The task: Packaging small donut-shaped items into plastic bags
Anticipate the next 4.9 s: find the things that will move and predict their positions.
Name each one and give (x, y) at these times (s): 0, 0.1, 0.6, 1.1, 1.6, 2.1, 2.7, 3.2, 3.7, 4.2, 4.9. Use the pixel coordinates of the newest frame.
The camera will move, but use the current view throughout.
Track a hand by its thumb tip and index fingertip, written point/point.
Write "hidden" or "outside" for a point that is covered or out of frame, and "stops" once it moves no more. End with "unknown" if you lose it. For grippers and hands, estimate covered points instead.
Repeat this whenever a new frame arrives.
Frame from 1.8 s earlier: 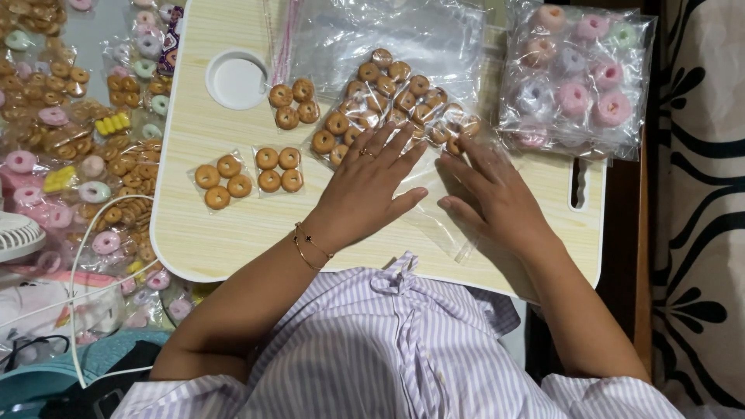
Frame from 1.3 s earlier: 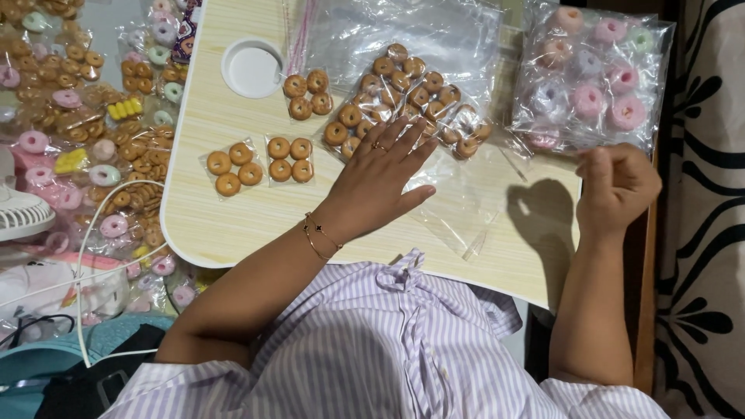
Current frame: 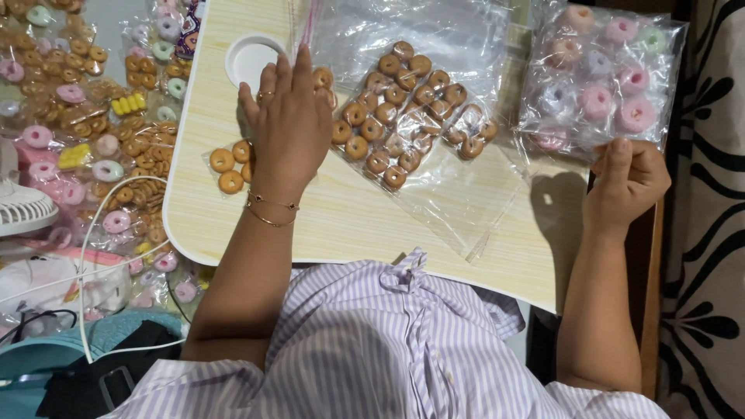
small clear packet of four brown mini donuts: (319, 88) (319, 88) (319, 89) (386, 81) (461, 164) (475, 154) (454, 151) (447, 147) (449, 143) stops
left hand: (325, 94)/(303, 46) (315, 98)/(298, 46) (323, 103)/(301, 42) (370, 102)/(379, 80) (447, 174)/(451, 173) (457, 188)/(457, 125) (434, 173)/(425, 146) (436, 170)/(441, 118) stops
right hand: (623, 140)/(606, 163) (622, 138)/(603, 163) (621, 140)/(603, 163) (626, 145)/(606, 161) (467, 182)/(476, 127) (476, 179)/(507, 124) (467, 179)/(484, 134) (455, 184)/(465, 166) (463, 174)/(470, 157) stops

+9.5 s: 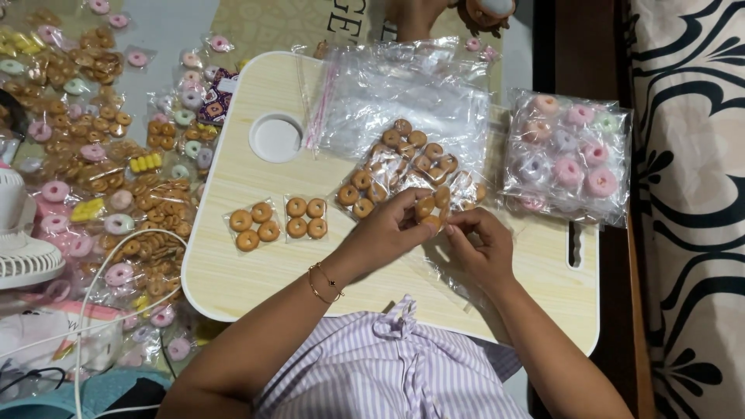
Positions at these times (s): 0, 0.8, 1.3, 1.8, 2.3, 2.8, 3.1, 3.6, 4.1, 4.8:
small clear packet of four brown mini donuts: (433, 206) (433, 211) (433, 210) (436, 218) (438, 215) (443, 228) (436, 225) (431, 223) (431, 241) (430, 240)
left hand: (432, 232)/(436, 200) (434, 232)/(439, 200) (437, 233)/(440, 201) (443, 238)/(451, 201) (442, 237)/(442, 203) (440, 237)/(439, 220) (440, 245)/(443, 219) (426, 210)/(422, 192) (441, 229)/(443, 220) (440, 223)/(438, 216)
right hand: (449, 224)/(450, 218) (451, 225)/(453, 219) (456, 221)/(461, 195) (447, 228)/(449, 227) (450, 233)/(450, 240) (468, 223)/(470, 223) (456, 221)/(458, 216) (449, 226)/(444, 215) (446, 245)/(443, 232) (451, 236)/(445, 235)

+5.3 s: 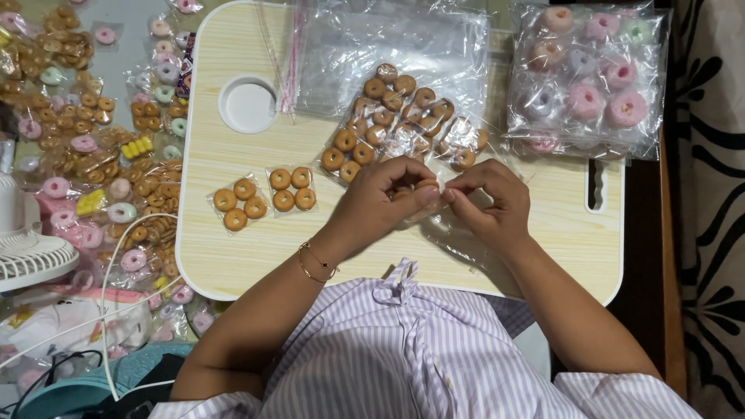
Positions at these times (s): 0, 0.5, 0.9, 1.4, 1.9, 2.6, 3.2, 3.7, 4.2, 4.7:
small clear packet of four brown mini donuts: (420, 196) (419, 195) (420, 195) (421, 196) (438, 184) (446, 184) stops
left hand: (437, 193)/(434, 180) (439, 200)/(440, 176) (439, 201)/(440, 178) (444, 205)/(444, 176) (435, 199)/(426, 167) (434, 185)/(427, 178) (434, 183)/(423, 190) (431, 187)/(421, 195) (431, 188)/(419, 184) (431, 191)/(417, 191)
right hand: (445, 189)/(449, 183) (442, 191)/(445, 186) (444, 187)/(448, 183) (456, 181)/(447, 177) (468, 175)/(464, 179) (459, 186)/(455, 180) (462, 182)/(458, 173) (463, 183)/(458, 176) (460, 183)/(455, 178) (469, 178)/(467, 174)

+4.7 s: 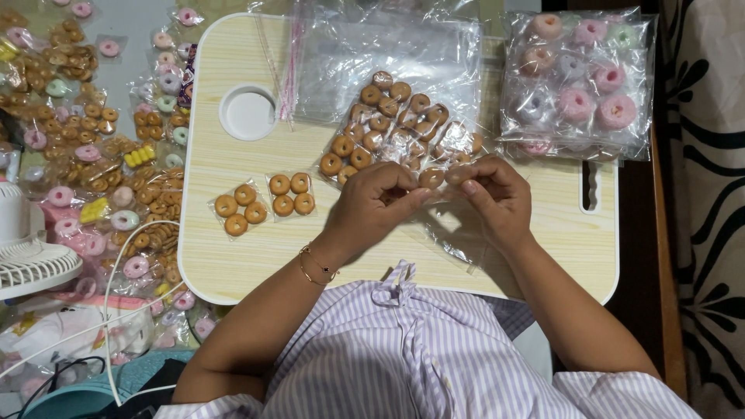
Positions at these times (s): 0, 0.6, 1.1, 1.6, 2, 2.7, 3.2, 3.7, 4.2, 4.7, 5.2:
small clear packet of four brown mini donuts: (441, 183) (442, 180) (445, 177) (445, 179) (443, 176) (433, 173) (436, 172) (444, 166) stops
left hand: (427, 193)/(414, 193) (432, 194)/(419, 188) (422, 179)/(418, 176) (418, 180)/(415, 181) (417, 180)/(413, 177) (410, 167)/(412, 172) (408, 167)/(409, 167) (418, 176)/(412, 184) (415, 172)/(409, 187) (417, 172)/(414, 179) (418, 175)/(408, 194)
right hand: (465, 180)/(463, 176) (466, 180)/(465, 177) (465, 177)/(463, 176) (474, 178)/(469, 168) (475, 170)/(471, 166) (471, 166)/(461, 157) (439, 184)/(443, 195) (455, 179)/(452, 191) (460, 180)/(458, 206) (453, 188)/(458, 211) (452, 184)/(456, 208)

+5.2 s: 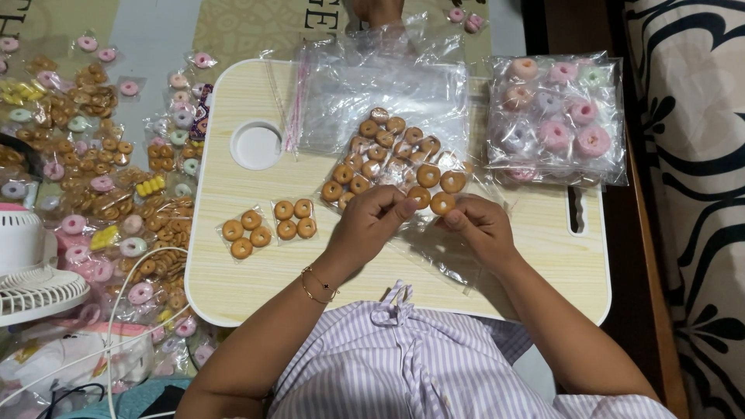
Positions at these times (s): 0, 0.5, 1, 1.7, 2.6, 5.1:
left hand: (413, 200)/(404, 218) (412, 201)/(401, 221) (413, 204)/(400, 223) (415, 204)/(404, 223) (393, 183)/(395, 192) (415, 201)/(407, 202)
right hand: (445, 209)/(450, 231) (441, 214)/(447, 232) (448, 207)/(450, 232) (448, 208)/(451, 232) (462, 207)/(453, 222) unknown

